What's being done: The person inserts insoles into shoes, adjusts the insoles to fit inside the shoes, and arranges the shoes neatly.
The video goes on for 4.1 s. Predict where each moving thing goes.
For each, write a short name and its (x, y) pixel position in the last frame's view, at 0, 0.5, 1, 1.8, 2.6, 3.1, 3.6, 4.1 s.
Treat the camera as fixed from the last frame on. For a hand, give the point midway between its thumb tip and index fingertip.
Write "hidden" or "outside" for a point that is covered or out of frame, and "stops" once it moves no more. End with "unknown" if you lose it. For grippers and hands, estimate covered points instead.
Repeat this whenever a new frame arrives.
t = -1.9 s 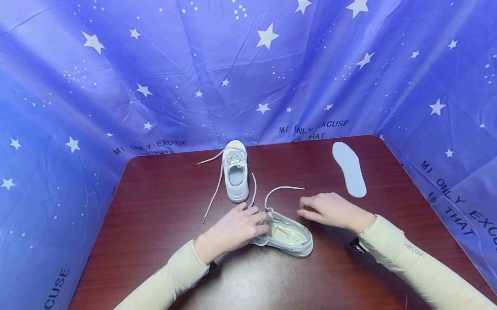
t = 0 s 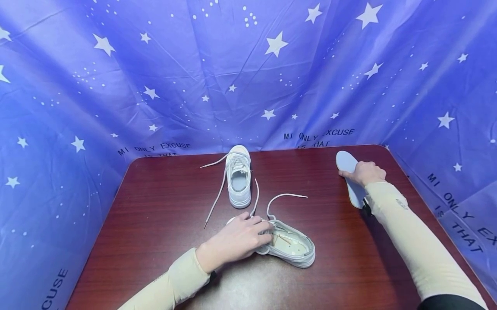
light blue insole: (353, 178) (352, 179) (351, 180) (349, 187) (342, 198) (335, 203) (333, 210) (331, 221)
right hand: (358, 173) (359, 174) (359, 179) (356, 183) (347, 192) (340, 196) (337, 202) (333, 212)

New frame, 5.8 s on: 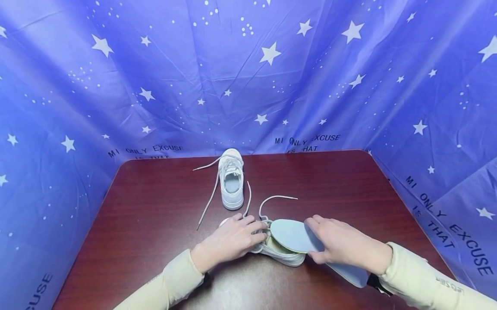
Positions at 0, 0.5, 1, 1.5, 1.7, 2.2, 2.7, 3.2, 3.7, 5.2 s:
light blue insole: (318, 248) (319, 249) (317, 248) (315, 247) (313, 247) (310, 247) (305, 245) (300, 246) (294, 245) (292, 244)
right hand: (317, 243) (314, 243) (313, 244) (311, 244) (310, 243) (307, 242) (304, 243) (302, 244) (296, 245) (304, 247)

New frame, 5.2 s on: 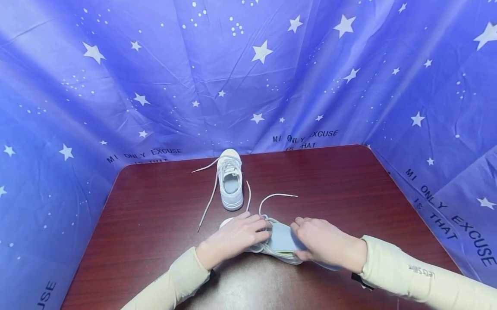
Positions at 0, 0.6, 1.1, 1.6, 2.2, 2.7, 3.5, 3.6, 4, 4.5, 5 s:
light blue insole: (291, 242) (288, 241) (283, 240) (280, 239) (277, 238) (278, 237) (281, 239) (281, 239) (279, 238) stops
right hand: (303, 245) (300, 245) (294, 244) (291, 244) (285, 241) (288, 239) (301, 249) (300, 247) (300, 245) (297, 243) (295, 242)

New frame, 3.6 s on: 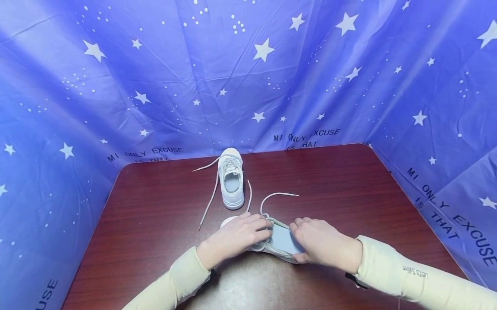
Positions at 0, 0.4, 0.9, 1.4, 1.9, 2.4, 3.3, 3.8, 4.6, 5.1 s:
right hand: (302, 247) (301, 244) (299, 242) (296, 241) (293, 240) (290, 239) (301, 243) (299, 242) (294, 239) (292, 239)

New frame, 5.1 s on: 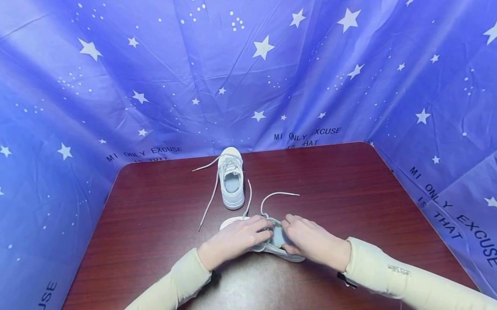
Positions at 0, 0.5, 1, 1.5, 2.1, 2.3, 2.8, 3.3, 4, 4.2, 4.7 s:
right hand: (293, 241) (291, 241) (304, 241) (310, 248) (313, 256) (312, 257) (311, 259) (309, 259) (305, 255) (303, 254) (286, 251)

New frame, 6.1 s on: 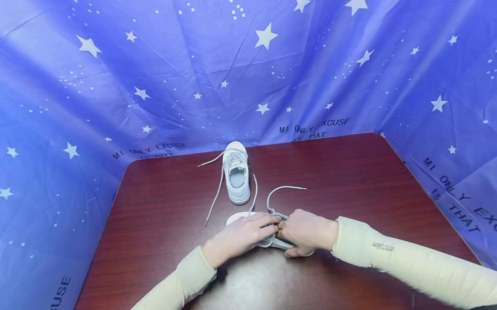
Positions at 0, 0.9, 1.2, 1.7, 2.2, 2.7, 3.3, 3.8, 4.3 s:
light blue insole: (278, 236) (284, 233) (285, 233) (287, 234) (288, 239) (288, 239) (288, 239) (296, 246) (300, 233)
white lace-up sneaker: (270, 232) (272, 233) (272, 233) (272, 234) (273, 234) (273, 235) (274, 236) (282, 234) (289, 221)
left hand: (281, 233) (280, 234) (280, 233) (281, 233) (280, 235) (279, 237) (277, 235) (272, 233) (265, 225)
right hand: (293, 249) (310, 251) (314, 250) (316, 254) (302, 227) (289, 220) (290, 223) (301, 225) (310, 213)

